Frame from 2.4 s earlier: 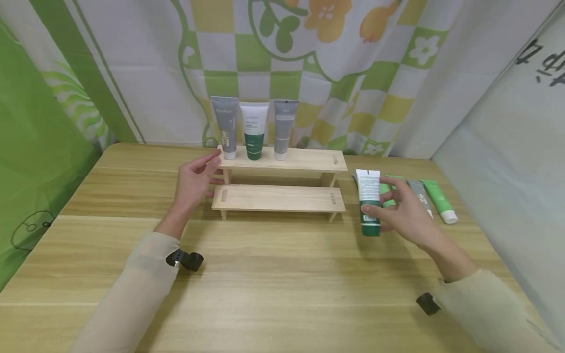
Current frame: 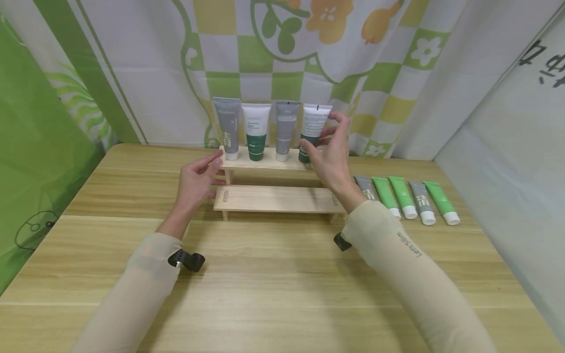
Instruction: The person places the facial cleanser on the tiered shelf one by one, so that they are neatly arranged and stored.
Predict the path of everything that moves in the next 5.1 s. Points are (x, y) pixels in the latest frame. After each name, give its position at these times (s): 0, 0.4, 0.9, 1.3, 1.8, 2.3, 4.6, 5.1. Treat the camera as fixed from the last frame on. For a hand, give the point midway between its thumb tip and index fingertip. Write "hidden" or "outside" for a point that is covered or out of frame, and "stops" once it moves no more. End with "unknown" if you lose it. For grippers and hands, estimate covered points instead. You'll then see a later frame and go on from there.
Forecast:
right hand: (317, 130) (315, 134) (314, 134) (317, 136) (353, 149) (415, 172) (449, 201) unknown

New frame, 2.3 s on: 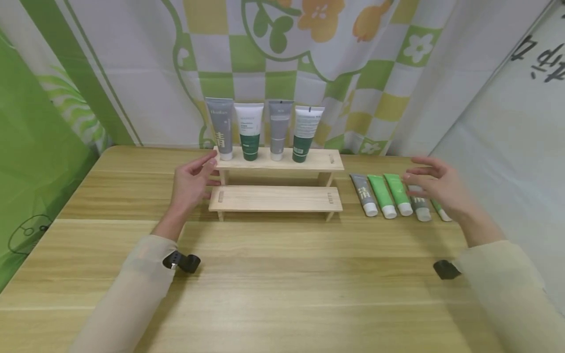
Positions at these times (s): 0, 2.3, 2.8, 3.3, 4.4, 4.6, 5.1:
light green cleanser tube: (441, 211) (441, 211) hidden hidden (396, 158) (381, 150) (351, 135)
right hand: (409, 169) (444, 197) unknown

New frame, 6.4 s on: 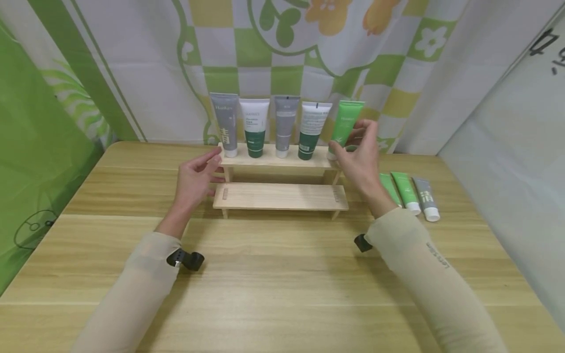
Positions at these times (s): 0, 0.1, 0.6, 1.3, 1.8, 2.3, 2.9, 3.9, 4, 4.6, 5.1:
gray cleanser tube: (426, 198) (426, 198) (426, 198) (426, 198) (426, 198) (426, 198) (426, 198) (427, 198) (427, 198) (427, 196) (423, 184)
right hand: (345, 135) (345, 135) (346, 138) (388, 158) (430, 179) (443, 195) (433, 201) (430, 197) (430, 197) (428, 194) (424, 182)

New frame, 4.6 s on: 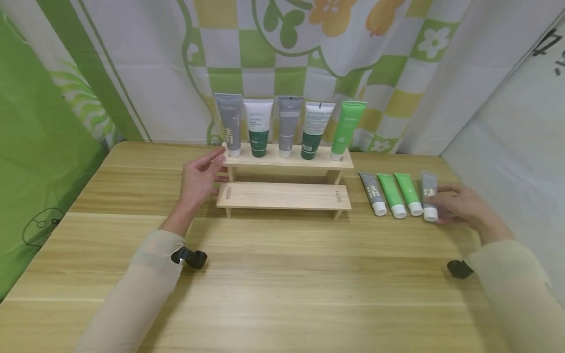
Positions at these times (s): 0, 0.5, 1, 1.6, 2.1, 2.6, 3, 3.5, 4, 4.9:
gray cleanser tube: (429, 195) (426, 183) (395, 171) (324, 172) (273, 172) (251, 173) (247, 172) stops
right hand: (431, 194) (427, 182) (396, 173) (329, 175) (278, 174) (257, 174) (253, 173) (252, 174) (253, 177) (331, 186)

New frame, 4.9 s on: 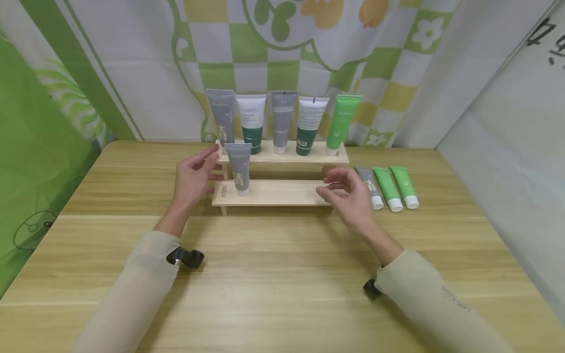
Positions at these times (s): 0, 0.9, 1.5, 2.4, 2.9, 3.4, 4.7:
light green cleanser tube: (404, 186) (404, 186) (404, 186) (404, 186) (404, 187) (409, 186) (364, 166)
right hand: (327, 181) (411, 177) (414, 183) (408, 185) (408, 185) (410, 184) (365, 169)

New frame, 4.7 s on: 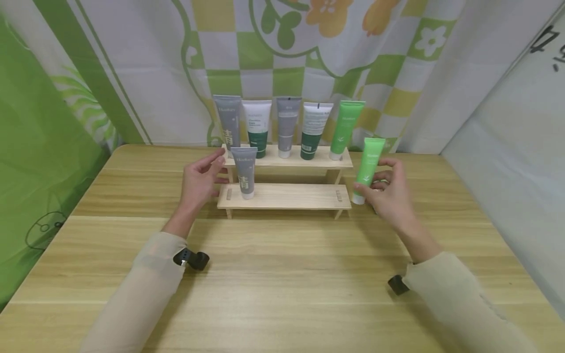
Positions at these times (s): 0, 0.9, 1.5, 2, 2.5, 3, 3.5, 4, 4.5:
light green cleanser tube: (367, 170) (295, 170) (280, 171) stops
right hand: (369, 173) (299, 174) (283, 173) (281, 174) (279, 176) (280, 179) (304, 182) (351, 182) (395, 181)

